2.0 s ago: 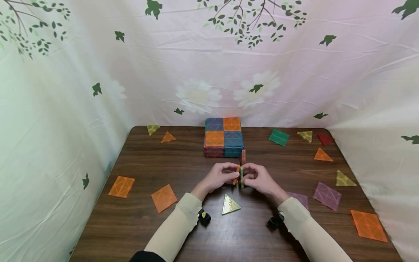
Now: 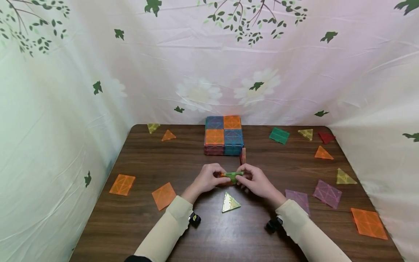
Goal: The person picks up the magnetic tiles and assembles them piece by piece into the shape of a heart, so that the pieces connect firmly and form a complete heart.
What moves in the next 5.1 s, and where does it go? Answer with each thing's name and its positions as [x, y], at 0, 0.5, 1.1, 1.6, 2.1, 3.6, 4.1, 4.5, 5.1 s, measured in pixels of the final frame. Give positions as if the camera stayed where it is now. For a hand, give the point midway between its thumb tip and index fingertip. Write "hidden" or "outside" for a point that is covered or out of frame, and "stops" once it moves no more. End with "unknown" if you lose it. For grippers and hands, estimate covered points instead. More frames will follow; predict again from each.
orange triangle tile: [223, 177] [208, 174] [206, 175] [208, 177] [208, 177] [206, 176] [210, 177] [215, 177] [227, 180]
green triangle tile: [233, 177] [219, 174] [217, 176] [219, 177] [220, 177] [218, 176] [221, 178] [224, 179] [238, 181]
yellow-green triangle tile: [230, 204] [228, 203] [234, 190] [234, 183] [237, 188] [239, 192] [240, 178] [233, 179] [248, 183]
left hand: [232, 180] [216, 176] [216, 178] [217, 179] [218, 179] [217, 179] [221, 179] [224, 180] [223, 177]
right hand: [240, 177] [232, 198] [237, 193] [238, 182] [237, 184] [238, 199] [238, 181] [237, 181] [251, 188]

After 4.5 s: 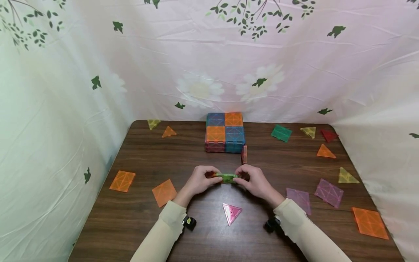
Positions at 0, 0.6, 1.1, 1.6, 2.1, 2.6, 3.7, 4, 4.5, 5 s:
orange triangle tile: [215, 175] [228, 178] [256, 170] [256, 142] [257, 128] stops
green triangle tile: [225, 178] [238, 180] [265, 173] [260, 145] [257, 132] stops
yellow-green triangle tile: [234, 178] [249, 182] [273, 179] [260, 153] [256, 138] [254, 144] stops
pinkish-red triangle tile: [231, 213] [231, 213] [231, 213] [231, 213] [231, 213] [231, 213] [231, 213] [231, 213] [227, 205] [220, 192]
joined purple and orange triangle tiles: [245, 154] [245, 154] [245, 154] [245, 154] [245, 154] [245, 154] [246, 156] [247, 161] [245, 170] [244, 174]
left hand: [225, 178] [223, 175] [218, 174] [216, 174] [217, 177] [215, 177] [220, 183] [233, 198] [235, 205] [228, 196]
right hand: [238, 179] [251, 186] [277, 183] [267, 155] [261, 139] [260, 140] [250, 157] [251, 166] [249, 174] [248, 176]

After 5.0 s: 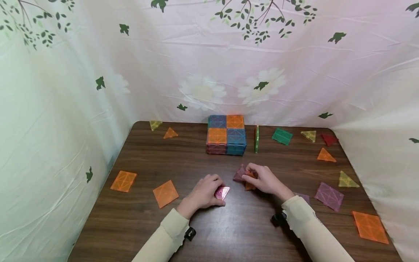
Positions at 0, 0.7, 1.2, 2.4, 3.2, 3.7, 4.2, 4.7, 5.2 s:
pinkish-red triangle tile: [222, 193] [219, 176] [221, 177] [220, 177] [223, 182] [223, 180] [224, 176] [256, 171] [272, 148]
joined purple and orange triangle tiles: [245, 176] [238, 180] [235, 182] [237, 176] [236, 182] [238, 179] [238, 178] [267, 177] [276, 156]
left hand: [229, 198] [228, 180] [231, 180] [232, 180] [231, 177] [233, 185] [232, 179] [226, 177] [222, 178]
right hand: [249, 178] [241, 182] [239, 185] [240, 173] [247, 177] [249, 179] [248, 181] [279, 186] [283, 162]

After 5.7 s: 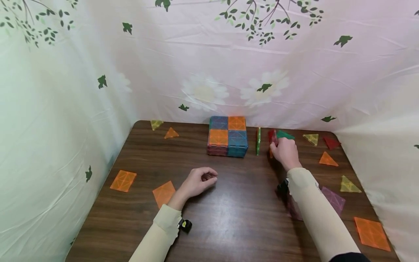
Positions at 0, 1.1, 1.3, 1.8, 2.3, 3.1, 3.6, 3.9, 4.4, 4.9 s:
green square tile: [285, 136] [282, 137] [285, 137] [291, 147] stops
orange triangle tile: [172, 133] [172, 133] [172, 133] [172, 133] [172, 133] [172, 144] [175, 154] [183, 161] [201, 166] [220, 173]
orange triangle tile: [327, 159] [327, 159] [327, 159] [327, 159] [322, 161] [319, 166] [305, 171] [287, 170] [261, 170] [239, 171]
left hand: [220, 179] [218, 178] [217, 177] [200, 175] [173, 146] [174, 148] [178, 154] [187, 161] [207, 169] [226, 177]
right hand: [280, 147] [291, 135] [289, 143] [297, 156] [318, 158] [322, 166] [311, 171] [293, 172] [265, 172] [244, 174]

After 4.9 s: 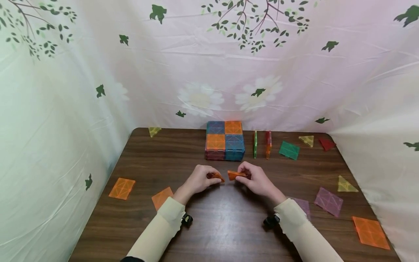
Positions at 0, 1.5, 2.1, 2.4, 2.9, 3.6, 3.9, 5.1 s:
orange triangle tile: [217, 177] [221, 183] [216, 182] [215, 181] [214, 183] [214, 185] [213, 184] [217, 185]
orange triangle tile: [236, 175] [230, 184] [226, 183] [224, 182] [225, 182] stops
dark red triangle tile: [327, 145] [327, 145] [327, 145] [327, 145] [323, 148] [320, 157] [322, 162] [244, 183]
left hand: [224, 181] [223, 184] [218, 184] [217, 184] [216, 186] [216, 188] stops
right hand: [241, 177] [237, 188] [303, 154] [325, 148] [328, 149] [326, 158] [323, 162] [251, 186]

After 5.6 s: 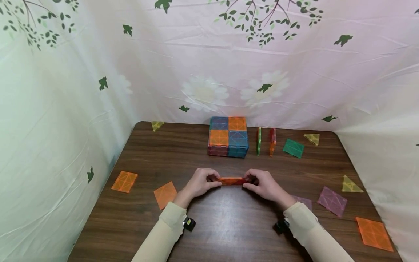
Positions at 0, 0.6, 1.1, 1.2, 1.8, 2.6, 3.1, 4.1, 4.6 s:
orange triangle tile: [223, 181] [237, 180] [255, 170] [256, 168] [254, 159] [252, 152] stops
orange triangle tile: [234, 180] [249, 180] [263, 174] [264, 173] [256, 165] [254, 157] stops
dark red triangle tile: [245, 180] [261, 183] [272, 182] [271, 182] [259, 173] [255, 166] [255, 170] stops
left hand: [225, 184] [228, 183] [228, 183] [228, 183] [229, 184] [228, 184] [223, 182] [188, 169] [174, 152]
right hand: [247, 184] [260, 187] [274, 184] [273, 183] [261, 173] [258, 164] [268, 164] [314, 135] [317, 142]

